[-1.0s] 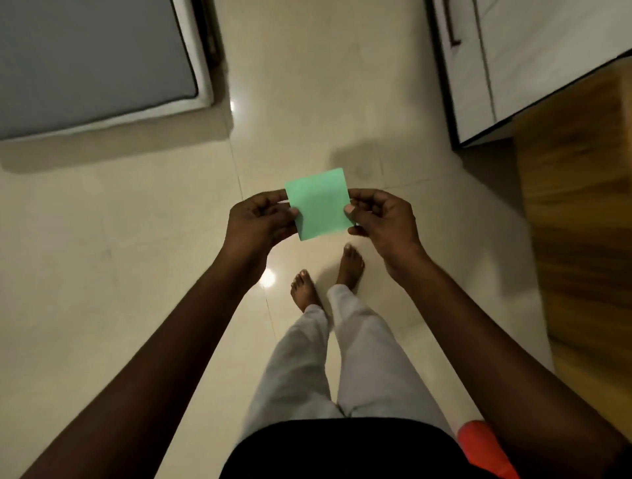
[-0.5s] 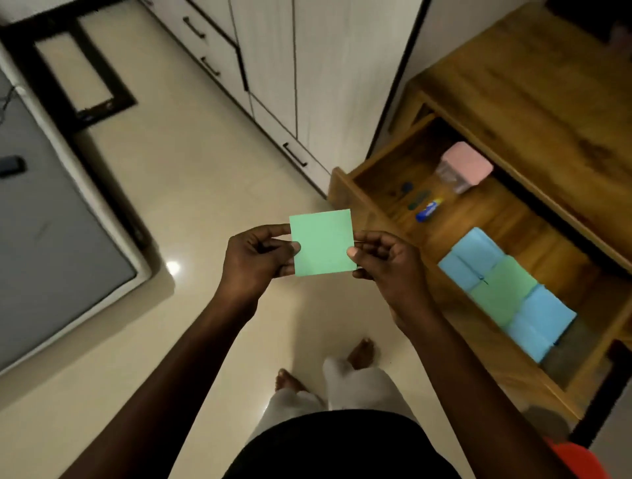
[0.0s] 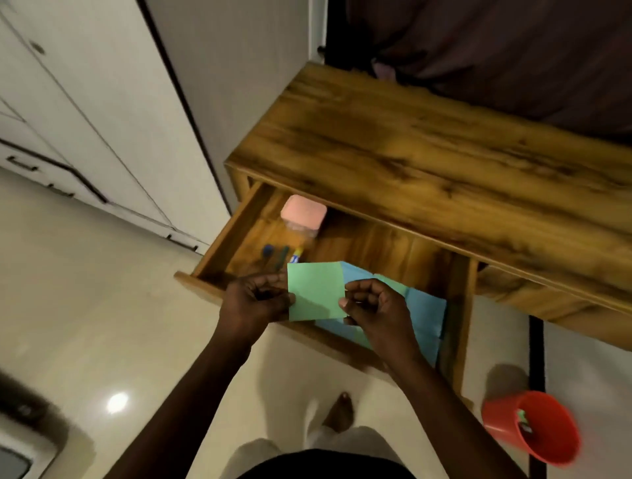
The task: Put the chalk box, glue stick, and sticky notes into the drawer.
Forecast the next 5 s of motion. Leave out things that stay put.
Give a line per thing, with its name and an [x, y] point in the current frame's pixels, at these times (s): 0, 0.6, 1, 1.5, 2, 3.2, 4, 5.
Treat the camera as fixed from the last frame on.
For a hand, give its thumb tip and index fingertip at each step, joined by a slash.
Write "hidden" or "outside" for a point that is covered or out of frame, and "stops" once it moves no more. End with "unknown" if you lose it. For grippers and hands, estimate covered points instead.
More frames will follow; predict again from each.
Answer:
green sticky note pad: [316, 290] [413, 271] [425, 266] [432, 274] [432, 276] [432, 276] hidden hidden
wooden desk drawer: [336, 277] [336, 277] [336, 277] [336, 277] [336, 277] [329, 277] [344, 249] [354, 231]
left hand: [291, 300]/[295, 281] [395, 274]/[395, 266] [409, 267]/[412, 258] [416, 277]/[417, 271] [410, 269]/[415, 268] [290, 330]/[293, 324] [314, 272]/[317, 265] [338, 213]/[343, 201]
right hand: [342, 303]/[347, 292] [419, 303]/[426, 288] [415, 294]/[432, 284] [416, 298]/[428, 291] [416, 297]/[424, 286] [354, 372]/[344, 358] [374, 304]/[366, 291] [398, 233]/[395, 217]

